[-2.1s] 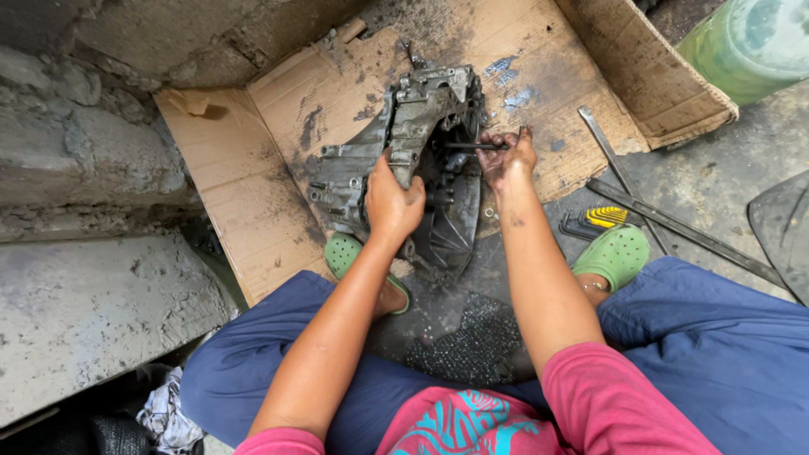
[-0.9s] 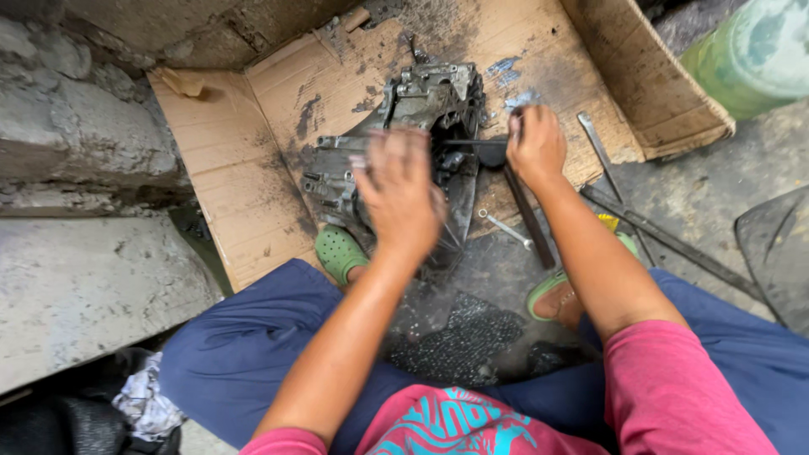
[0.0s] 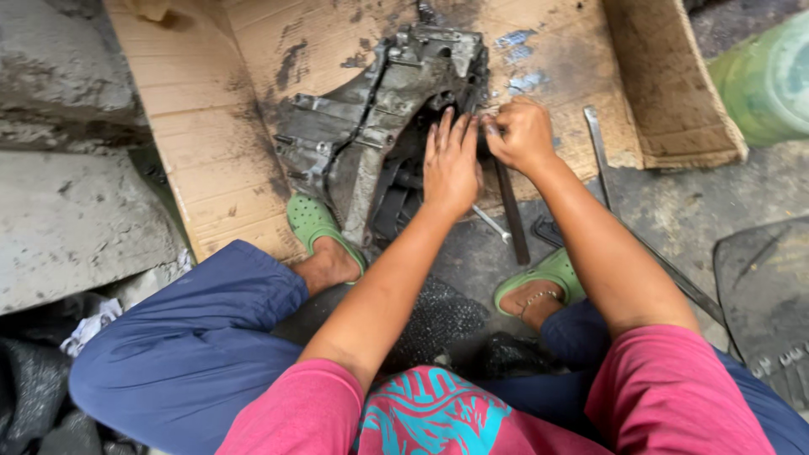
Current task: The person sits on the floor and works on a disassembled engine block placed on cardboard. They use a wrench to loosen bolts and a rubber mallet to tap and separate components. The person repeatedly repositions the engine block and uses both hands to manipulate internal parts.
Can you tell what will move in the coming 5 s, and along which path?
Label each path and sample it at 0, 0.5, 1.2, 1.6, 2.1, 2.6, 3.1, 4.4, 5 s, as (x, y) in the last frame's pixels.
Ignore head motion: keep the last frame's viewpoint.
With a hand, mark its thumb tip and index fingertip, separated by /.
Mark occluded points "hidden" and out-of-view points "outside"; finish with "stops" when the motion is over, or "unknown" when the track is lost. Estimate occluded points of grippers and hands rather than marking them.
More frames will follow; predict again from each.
small silver combination wrench: (490, 222) (490, 222) (490, 222) (490, 222) (502, 211) (514, 199) (526, 187) (514, 177) (498, 150)
large black L-shaped hex key: (480, 120) (485, 137) (485, 136) (486, 137) (486, 136) (486, 132) (488, 130) (501, 120) (505, 132)
left hand: (470, 156)/(472, 117) (473, 140)/(464, 130) (476, 139)/(465, 127) (476, 140)/(465, 129) (476, 138)/(465, 128) (475, 136)/(464, 126) (476, 135)/(465, 127) (500, 142)/(489, 129) (516, 134)/(497, 138)
right hand: (486, 119)/(500, 129) (480, 209)/(484, 201) (467, 224)/(466, 211) (448, 253)/(439, 247) (456, 236)/(450, 229) (471, 224)/(471, 219) (541, 131)/(565, 95) (510, 137)/(504, 140) (513, 134)/(502, 155)

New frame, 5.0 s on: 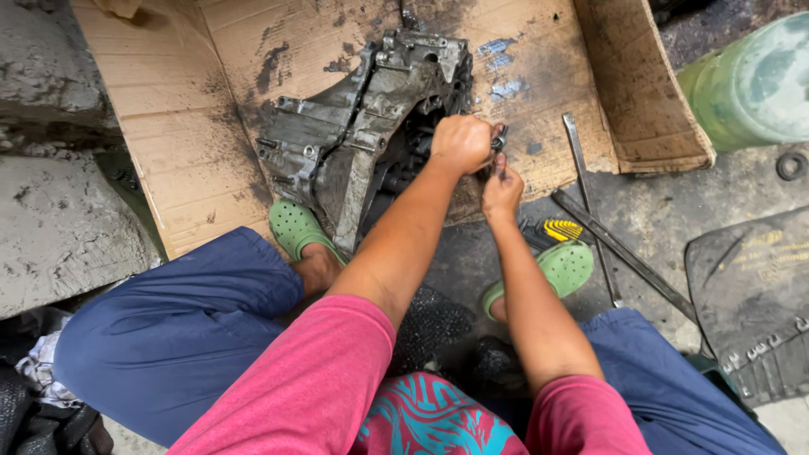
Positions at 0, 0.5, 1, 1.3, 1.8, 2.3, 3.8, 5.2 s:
grey metal engine block housing: (369, 133) (369, 133) (369, 133) (369, 133) (369, 133) (369, 133) (353, 145) (381, 137)
small silver combination wrench: (497, 154) (500, 150) (501, 146) (501, 141) (496, 143) (496, 149) (514, 145) (591, 155)
large black L-shaped hex key: (490, 138) (493, 141) (494, 137) (495, 135) (490, 138) (490, 139) (472, 139) (480, 224)
left hand: (500, 140)/(482, 144) (499, 141)/(484, 141) (494, 131)/(482, 138) (491, 138)/(481, 138) (488, 134)/(479, 136) (494, 135)/(481, 125) (390, 186)/(376, 120) (448, 224)/(424, 223)
right hand: (497, 140)/(487, 160) (500, 131)/(487, 155) (510, 128)/(478, 142) (514, 130)/(483, 159) (495, 141)/(479, 144) (495, 125)/(480, 139) (521, 119)/(504, 140) (611, 131)/(571, 145)

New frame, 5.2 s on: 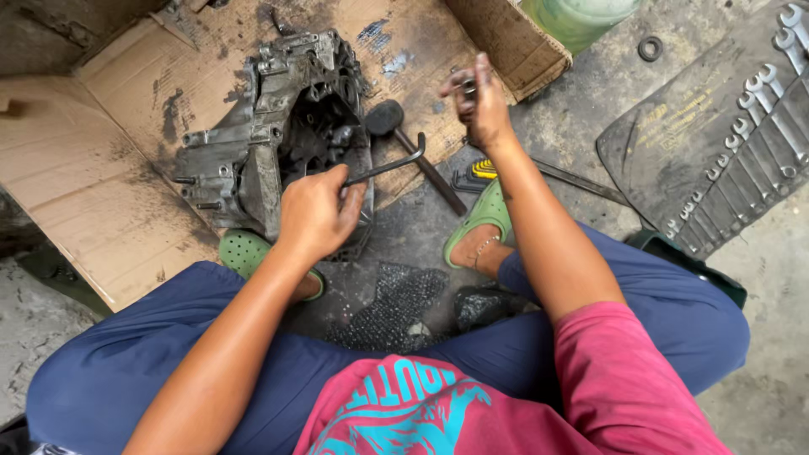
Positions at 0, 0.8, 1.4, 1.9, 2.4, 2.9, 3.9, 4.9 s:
black rubber mallet: (408, 147) (408, 147) (408, 147) (408, 147) (408, 147) (402, 144) (394, 180) (369, 222)
small silver combination wrench: (469, 91) (541, 145) (522, 134) stops
large black L-shaped hex key: (383, 168) (350, 122) (429, 132) (563, 123) (533, 123) (534, 132) stops
left hand: (362, 183)/(343, 191) (331, 171)/(336, 185) (332, 180)/(317, 166) (291, 168)/(251, 132) (286, 169)/(258, 132) (296, 165)/(257, 123) (294, 138)/(260, 102) (299, 136)/(268, 102)
right hand: (471, 62)/(450, 88) (482, 130)/(494, 114) (439, 138)/(448, 139) (572, 137)/(576, 138) (528, 135)/(539, 126) (422, 176)/(435, 163) (413, 193)/(402, 208) (399, 216)/(397, 225)

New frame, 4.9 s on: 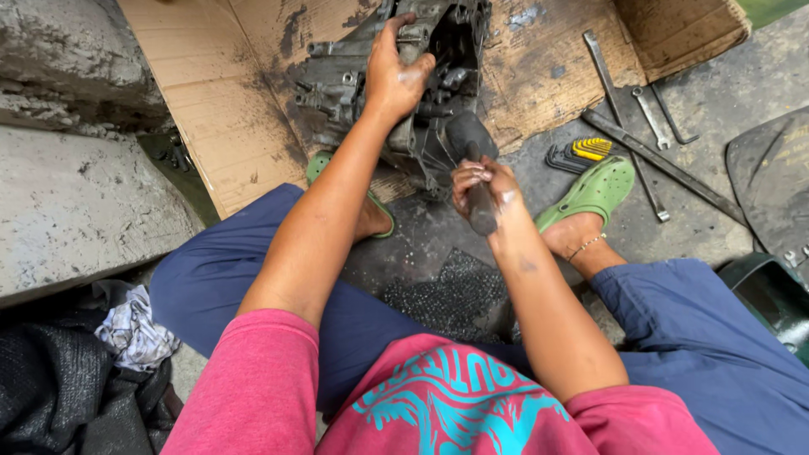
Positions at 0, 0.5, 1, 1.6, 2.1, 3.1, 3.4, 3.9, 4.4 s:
black rubber mallet: (475, 164) (477, 181) (478, 156) (505, 174) (489, 150) (513, 125) (667, 161) (651, 151) (652, 154)
right hand: (499, 172)/(496, 179) (491, 190)/(481, 204) (525, 183)/(530, 170) (518, 162)/(530, 163) (518, 162)/(527, 157) (519, 165)/(532, 151) (607, 172)/(574, 168) (612, 177)/(581, 173) (607, 167)/(578, 166)

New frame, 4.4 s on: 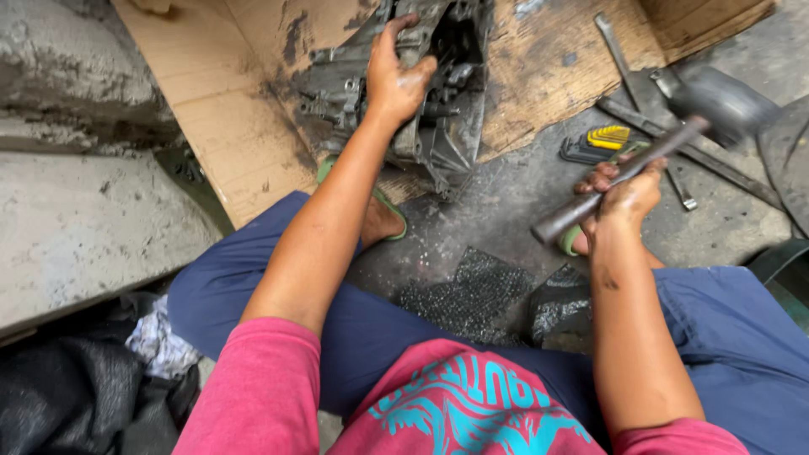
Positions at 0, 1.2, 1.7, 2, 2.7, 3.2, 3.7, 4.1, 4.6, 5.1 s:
grey metal engine block housing: (402, 78) (398, 90) (441, 74) (437, 78) (440, 77) (439, 63) (460, 57) (452, 63) (456, 64) (457, 70)
black rubber mallet: (670, 142) (535, 156) (560, 172) (575, 175) (631, 190) (525, 176) (521, 152) (709, 197) (690, 198) (681, 204)
left hand: (429, 61)/(410, 16) (437, 55)/outside (523, 91)/(481, 25) (536, 85)/(477, 22) (559, 71)/(496, 17) (544, 63)/(486, 13) (516, 63)/(475, 7) (513, 66)/(472, 11) (507, 70)/(467, 15) (506, 73)/(467, 16)
right hand: (623, 155)/(592, 156) (519, 144)/(505, 159) (566, 172)/(541, 188) (580, 180)/(560, 193) (632, 190)/(611, 203) (541, 177)/(519, 182) (540, 174)/(528, 174) (675, 202)/(636, 193) (657, 204)/(625, 199) (650, 212)/(616, 207)

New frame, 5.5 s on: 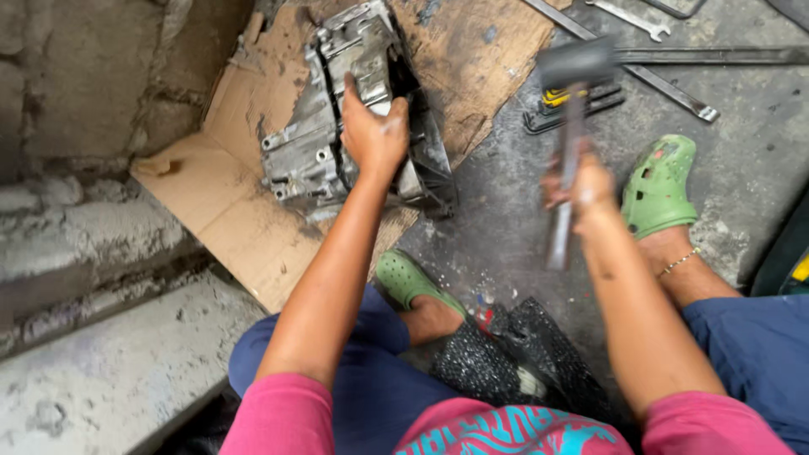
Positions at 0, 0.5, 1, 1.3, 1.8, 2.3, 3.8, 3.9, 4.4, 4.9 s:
black rubber mallet: (573, 116) (542, 128) (564, 113) (511, 156) (610, 101) (677, 127) (523, 143) (625, 117) (498, 139) (721, 181)
right hand: (587, 141)/(552, 165) (561, 147)/(531, 174) (573, 129)/(545, 156) (542, 168)/(520, 184) (592, 169)/(594, 181) (600, 180)/(578, 187) (531, 181)/(518, 199) (627, 163)/(604, 182) (507, 188)/(493, 204) (622, 182)/(609, 180)

